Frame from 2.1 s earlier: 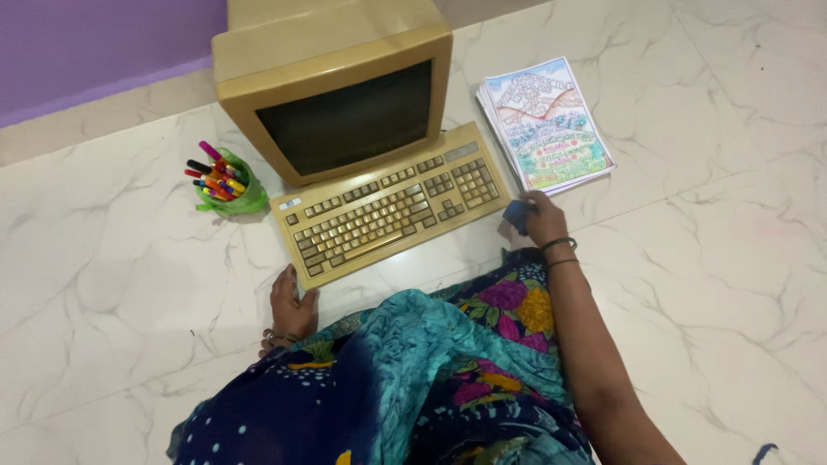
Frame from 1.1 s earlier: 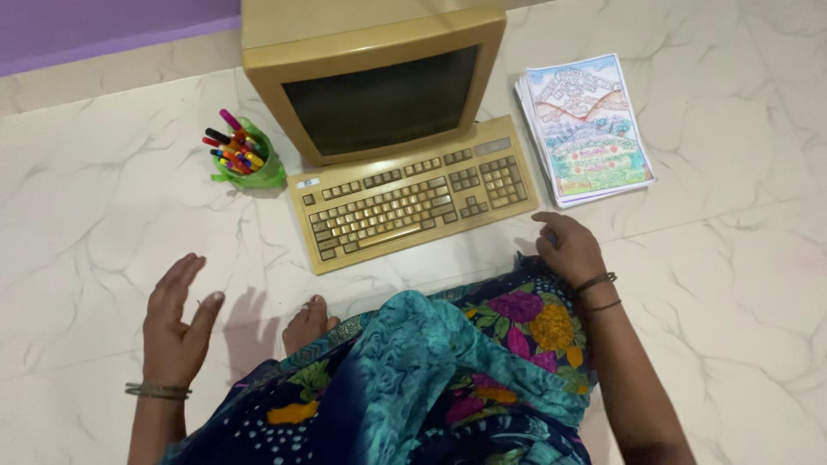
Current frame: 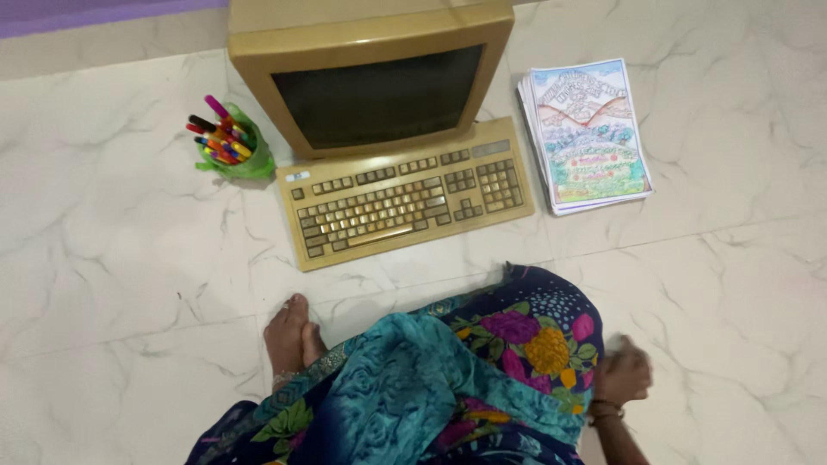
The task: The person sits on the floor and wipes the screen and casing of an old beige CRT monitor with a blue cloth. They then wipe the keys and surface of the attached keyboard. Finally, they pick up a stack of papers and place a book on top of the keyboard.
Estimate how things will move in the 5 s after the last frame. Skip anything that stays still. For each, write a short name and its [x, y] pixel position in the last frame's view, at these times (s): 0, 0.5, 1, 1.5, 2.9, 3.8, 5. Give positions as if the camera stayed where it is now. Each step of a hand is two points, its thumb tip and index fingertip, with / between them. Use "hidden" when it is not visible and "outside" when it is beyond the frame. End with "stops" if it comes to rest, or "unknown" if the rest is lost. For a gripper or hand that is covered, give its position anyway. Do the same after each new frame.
blue cloth: hidden hidden hidden [535, 236] [551, 244] [471, 304] [579, 176]
stack of papers with colorful drawing: [585, 134] [585, 134] [585, 134] [585, 134] [587, 143] [478, 209] [471, 209]
yellow elephant book: hidden hidden hidden hidden hidden [570, 140] [577, 116]
left hand: [307, 318]/[301, 300] [245, 344]/[237, 313] [336, 441]/[345, 431] [360, 412]/[377, 345] [427, 316]/[443, 261] [412, 401]/[406, 362] [402, 388]/[403, 347]
right hand: [616, 345]/[628, 332] [373, 327]/[377, 325] [406, 391]/[404, 382] [547, 212]/[540, 227] [561, 221]/[571, 217] [476, 279]/[484, 268] [593, 148]/[585, 152]

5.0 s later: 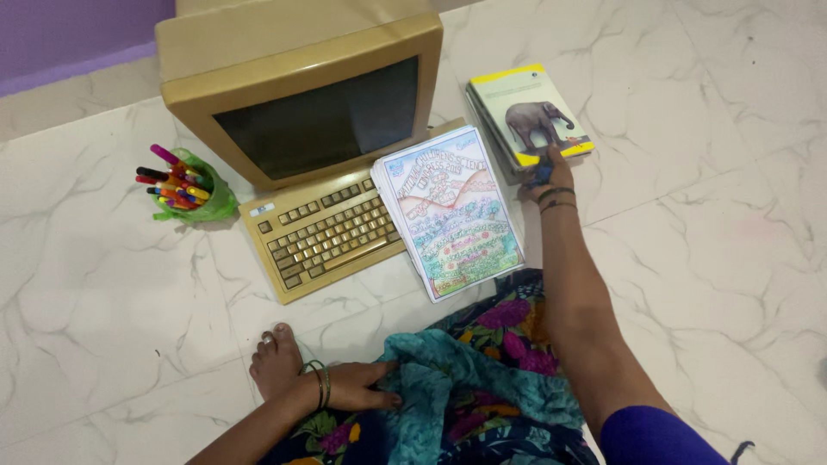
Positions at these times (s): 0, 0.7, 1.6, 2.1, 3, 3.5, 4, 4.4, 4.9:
blue cloth: [543, 171] [543, 163] [471, 314] [417, 312] [401, 313] stops
yellow elephant book: [531, 115] [533, 110] [455, 212] [330, 267] [332, 259] [331, 254] [326, 259] stops
books with brown photo cover: [491, 133] [489, 127] [400, 238] [336, 195] [365, 213] [365, 207] [364, 214] [370, 214] [332, 240]
left hand: [398, 405]/[395, 363] [395, 401]/[393, 358] [383, 316]/[373, 275] [322, 303]/[316, 289] [310, 289]/[282, 270] [307, 276]/[294, 271] [306, 281]/[280, 271] [308, 284]/[285, 270] [309, 278]/[288, 261]
right hand: [552, 142]/[545, 147] [548, 137]/[546, 142] [467, 290]/[462, 286] [400, 299]/[399, 275] [391, 301]/[396, 310] [386, 299]/[396, 300] [386, 313]/[404, 298] [385, 312]/[401, 295] [384, 310]/[396, 295]

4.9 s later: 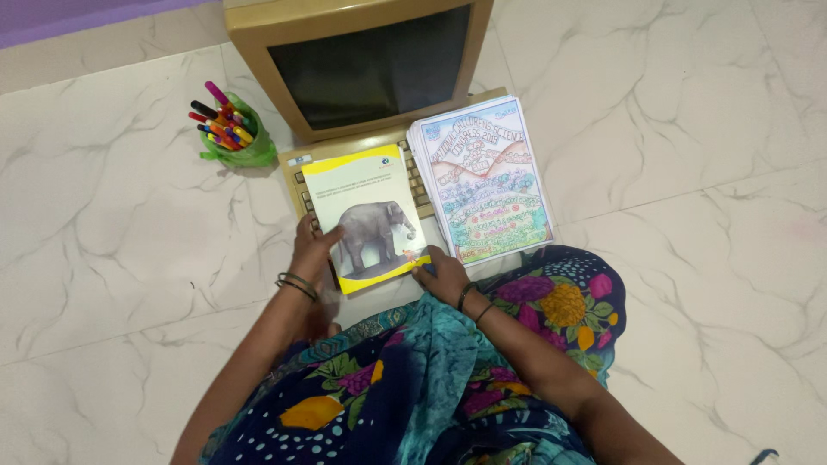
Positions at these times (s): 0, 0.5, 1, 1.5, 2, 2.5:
blue cloth: [428, 270] [433, 266] [492, 226] [395, 221] [395, 219] [366, 253]
yellow elephant book: [366, 218] [385, 208] [384, 197] [372, 210] [377, 203] [378, 201]
books with brown photo cover: [368, 197] [328, 219] stops
left hand: [345, 229]/[326, 212] [376, 237]/[379, 217] [369, 240]/[366, 215] [361, 264]/[326, 215] [353, 256]/[350, 237] [349, 253]/[349, 236]
right hand: [413, 270]/[426, 257] [419, 273]/[427, 252] [508, 210]/[496, 199] [389, 239]/[391, 212] [402, 247]/[386, 233] [377, 274]/[363, 264]

